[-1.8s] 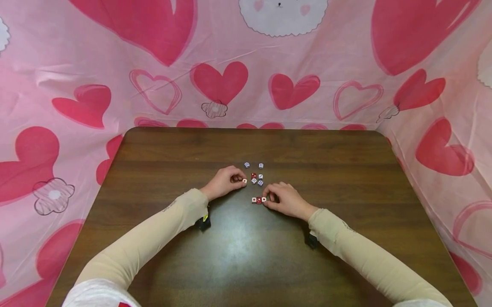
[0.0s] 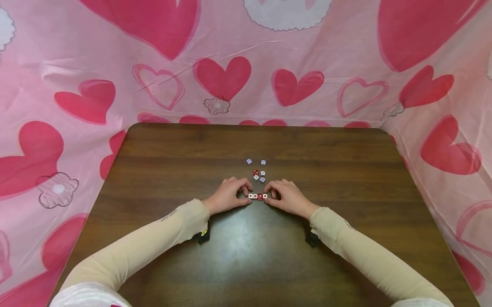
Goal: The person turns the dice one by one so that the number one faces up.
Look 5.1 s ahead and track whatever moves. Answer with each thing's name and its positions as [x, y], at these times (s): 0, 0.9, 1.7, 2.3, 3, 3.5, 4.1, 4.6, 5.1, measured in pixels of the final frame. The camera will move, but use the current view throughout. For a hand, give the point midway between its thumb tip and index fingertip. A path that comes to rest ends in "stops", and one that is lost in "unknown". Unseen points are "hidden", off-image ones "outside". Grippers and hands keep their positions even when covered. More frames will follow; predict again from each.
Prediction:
white die: [262, 179] [262, 179] [263, 180] [264, 180] [266, 185] [269, 195] stops
right hand: [265, 199] [264, 198] [262, 182] [262, 182] [265, 188] [268, 198] stops

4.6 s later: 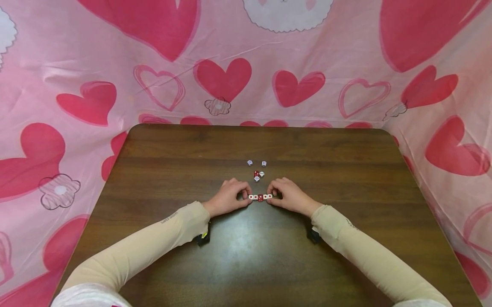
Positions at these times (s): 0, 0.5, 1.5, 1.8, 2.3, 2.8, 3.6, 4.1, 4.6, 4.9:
white die: [261, 174] [261, 174] [261, 174] [262, 174] [265, 176] [265, 177] [269, 185] [276, 196] stops
right hand: [268, 200] [268, 200] [263, 175] [261, 176] [264, 178] [263, 180] [269, 188] [276, 199] stops

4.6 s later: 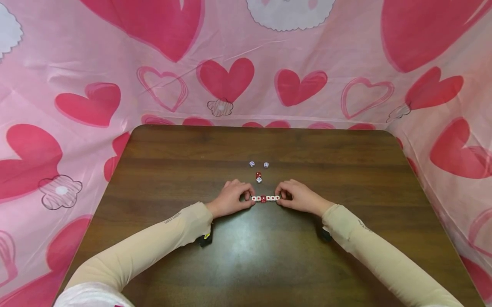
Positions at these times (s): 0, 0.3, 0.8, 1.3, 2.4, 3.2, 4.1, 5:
white die: [252, 164] [252, 164] [252, 164] [252, 164] [252, 166] [251, 169] [245, 194] [247, 199]
left hand: [254, 202] [253, 202] [255, 197] [249, 165] [253, 168] [252, 172] [246, 197] [248, 202]

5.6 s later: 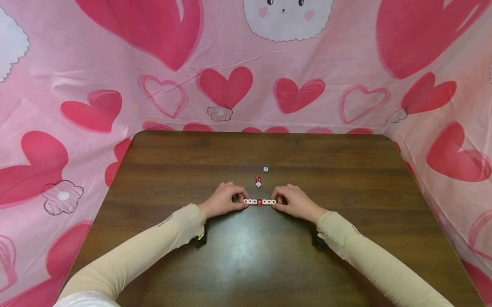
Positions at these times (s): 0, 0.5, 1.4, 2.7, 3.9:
white die: [265, 169] [265, 169] [265, 170] [266, 173] [277, 193]
right hand: [273, 206] [273, 204] [265, 168] [266, 175] [278, 196]

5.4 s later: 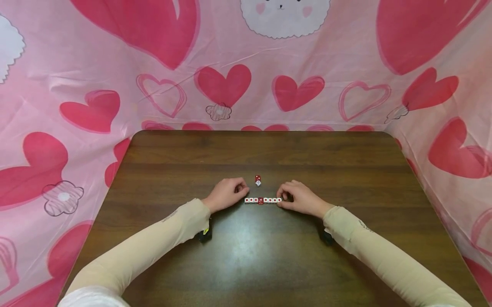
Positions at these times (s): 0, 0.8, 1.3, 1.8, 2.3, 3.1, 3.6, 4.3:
white die: [258, 183] hidden hidden [252, 185] [252, 186] [252, 187] [245, 188] [238, 197]
left hand: [248, 192] [255, 186] [252, 186] [252, 188] [252, 188] [254, 190] [248, 191] [240, 199]

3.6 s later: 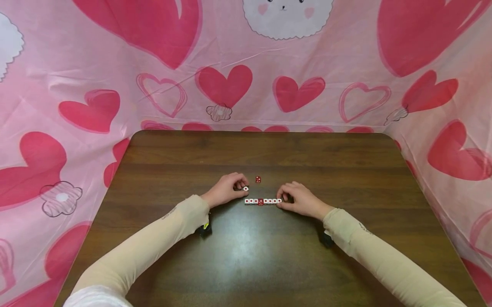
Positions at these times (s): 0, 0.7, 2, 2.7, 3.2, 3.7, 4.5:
white die: [245, 188] [239, 198] stops
red die: [258, 179] [258, 179] [258, 179] [258, 179] [258, 180] [259, 180] [280, 192]
left hand: [248, 192] [240, 200] [244, 205] stops
right hand: [279, 204] [279, 204] [277, 204] [264, 181] [257, 182] [258, 183] [278, 195]

